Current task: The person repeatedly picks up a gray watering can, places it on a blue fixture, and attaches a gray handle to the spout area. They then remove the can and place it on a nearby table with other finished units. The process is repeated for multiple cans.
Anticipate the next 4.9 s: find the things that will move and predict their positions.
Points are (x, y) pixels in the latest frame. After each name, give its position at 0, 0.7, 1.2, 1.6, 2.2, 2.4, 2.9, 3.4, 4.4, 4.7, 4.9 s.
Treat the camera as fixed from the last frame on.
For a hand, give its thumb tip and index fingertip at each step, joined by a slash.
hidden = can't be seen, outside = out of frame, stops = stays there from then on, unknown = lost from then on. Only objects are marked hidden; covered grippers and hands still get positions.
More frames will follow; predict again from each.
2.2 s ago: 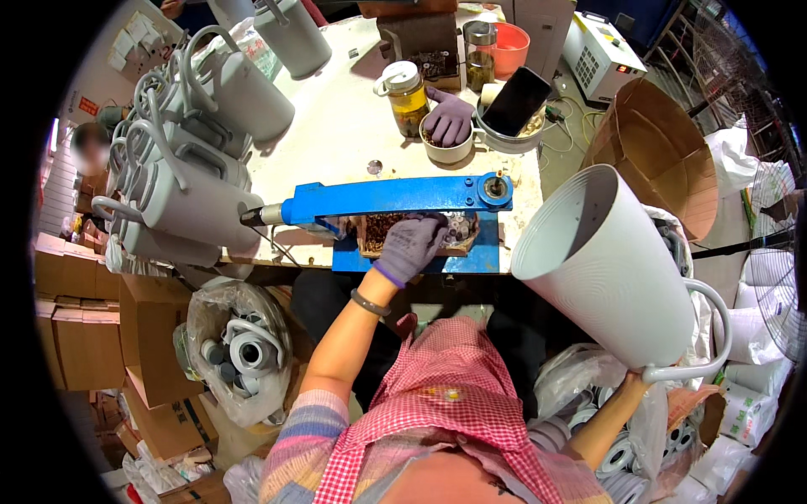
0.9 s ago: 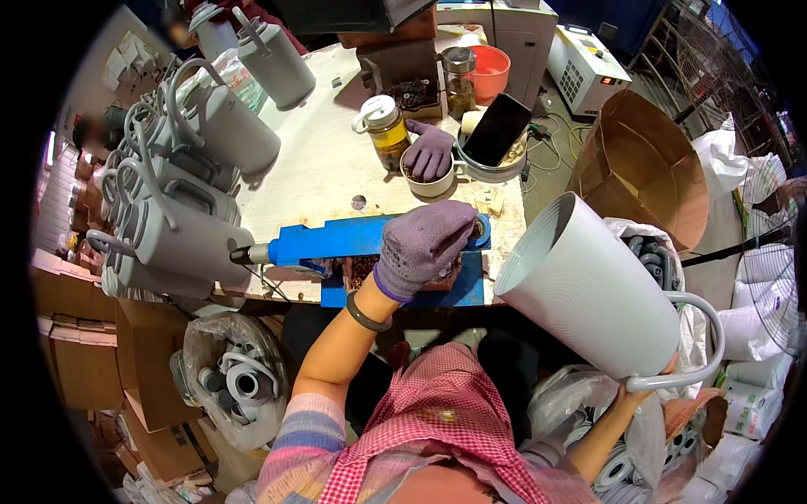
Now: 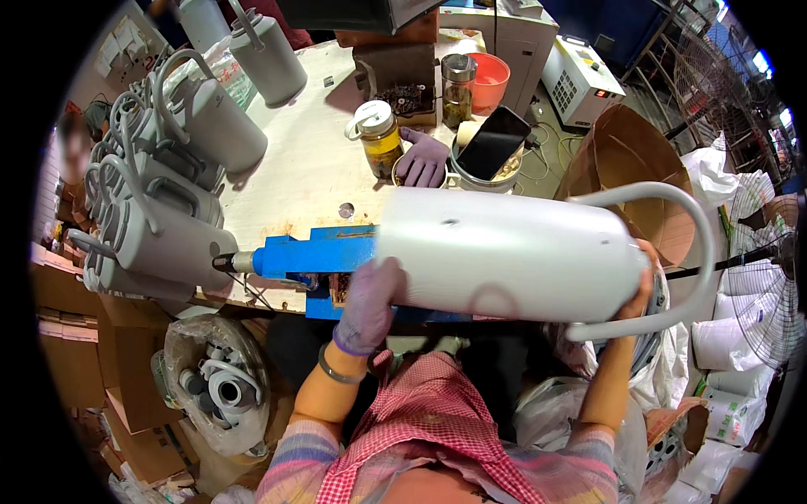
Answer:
gray plastic can body: (504, 255) (410, 257) (400, 252) (382, 244) (408, 252) (406, 253) (401, 261) (393, 261) (383, 266) (514, 268) (530, 283)
dark gray side handle: hidden hidden hidden (647, 313) (655, 324) (704, 256) (383, 151) (380, 191) (368, 202) (539, 196) (587, 219)
left hand: (396, 274)/(398, 253) (299, 275)/(304, 263) (290, 273)/(281, 251) (287, 271)/(280, 251) (303, 257)/(313, 250) (309, 256)/(319, 248) (325, 261)/(331, 253) (330, 268)/(336, 263) (311, 282)/(313, 262) (388, 282)/(382, 264) (382, 272)/(380, 265)
right hand: (644, 271)/(634, 243) (542, 266)/(541, 228) (605, 287)/(617, 285) (638, 323)/(652, 309) (654, 335)/(666, 316) (689, 287)/(690, 270) (403, 166)/(436, 195) (390, 203)/(425, 216) (362, 228)/(390, 196) (541, 211)/(552, 193) (584, 233)/(591, 224)

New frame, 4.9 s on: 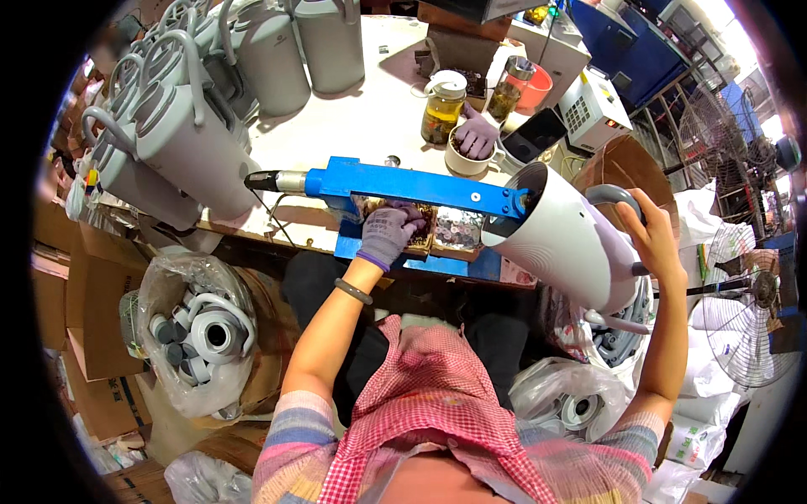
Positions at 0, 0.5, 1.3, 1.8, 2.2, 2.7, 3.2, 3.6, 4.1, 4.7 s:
gray plastic can body: (570, 242) (587, 239) (582, 239) (580, 251) (588, 250) (565, 211) (551, 214) (545, 211) (542, 209) (566, 231)
dark gray side handle: (620, 197) (633, 220) (629, 222) (630, 238) (629, 235) (586, 170) (569, 181) (565, 195) (564, 193) (582, 199)
left hand: (420, 224)/(417, 219) (527, 203)/(528, 189) (525, 204)/(528, 175) (490, 206)/(491, 192) (532, 201)/(533, 188) (498, 184)/(502, 177) (512, 192)/(504, 204) (516, 195)/(509, 205) (517, 197)/(512, 204) (506, 245)/(501, 204)
right hand: (619, 205)/(621, 203) (633, 229)/(633, 225) (630, 232)/(630, 230) (630, 246)/(630, 244) (630, 243)/(630, 239) (586, 177)/(598, 183) (566, 178)/(583, 194) (560, 198)/(581, 203) (557, 195)/(579, 201) (590, 191)/(596, 212)

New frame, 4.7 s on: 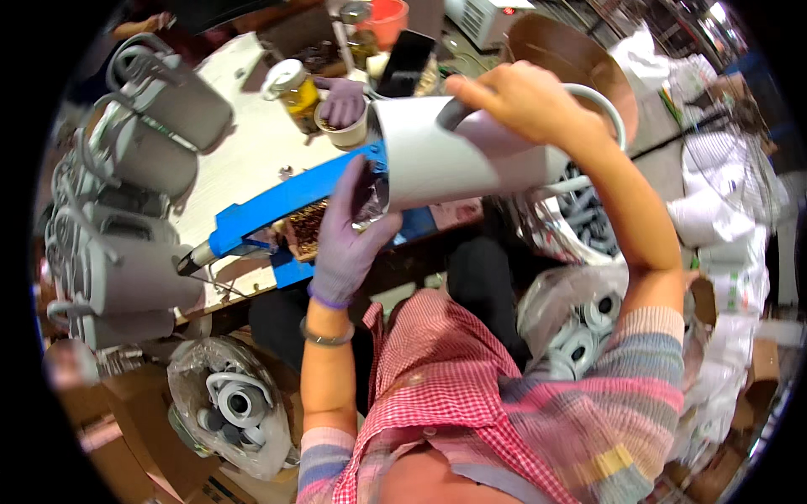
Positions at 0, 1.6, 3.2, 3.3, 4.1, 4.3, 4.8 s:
gray plastic can body: (464, 151) (417, 295) (244, 430) (248, 438) (240, 440) (267, 445) (263, 451)
dark gray side handle: (464, 106) (349, 217) (198, 425) (213, 434) (244, 477) hidden hidden
round gray base cap: hidden (606, 327) (293, 320) (293, 326) (191, 413) (232, 427) (236, 440)
gray plastic can body: (183, 103) (183, 103) (183, 103) (183, 103) (183, 103) (183, 103) (187, 133)
left hand: (394, 207)/(376, 164) (323, 316)/(318, 301) (212, 480)/(204, 461) (220, 501)/(208, 483) (290, 486)/(286, 475) (312, 474)/(309, 462) (300, 481)/(304, 458)
right hand: (463, 94)/(494, 109) (633, 332)/(625, 322) (379, 370)/(308, 310) (377, 383)/(320, 326) (198, 138)/(194, 134) (177, 80)/(178, 70) (140, 37)/(157, 40)

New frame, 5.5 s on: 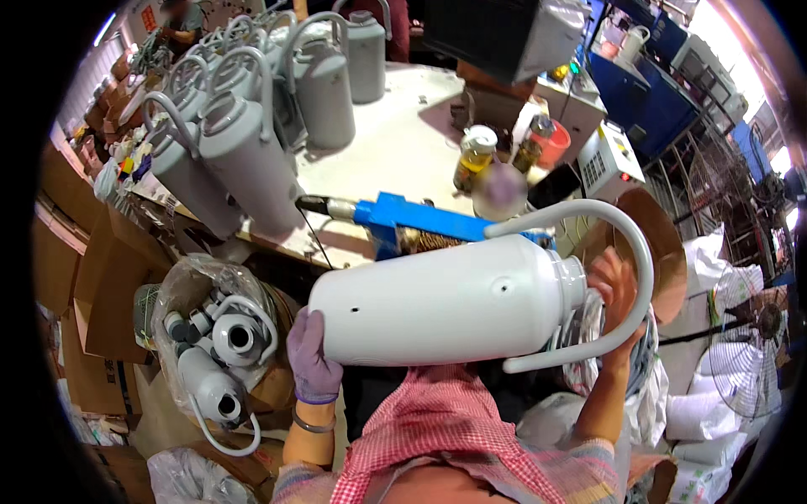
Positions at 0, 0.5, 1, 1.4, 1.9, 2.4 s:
gray plastic can body: (435, 305) (517, 374) (513, 375) (556, 384) (571, 374) (572, 360)
left hand: (337, 333)/(333, 310) (437, 307)/(446, 305) (441, 262)/(439, 254) (452, 250)/(454, 243) (545, 240)/(541, 234) (544, 248)/(539, 232)
right hand: (640, 315)/(625, 257) (605, 418)/(613, 383) (580, 392)/(596, 373) (637, 400)/(638, 384) (654, 402)/(651, 383) (654, 392)/(649, 374)

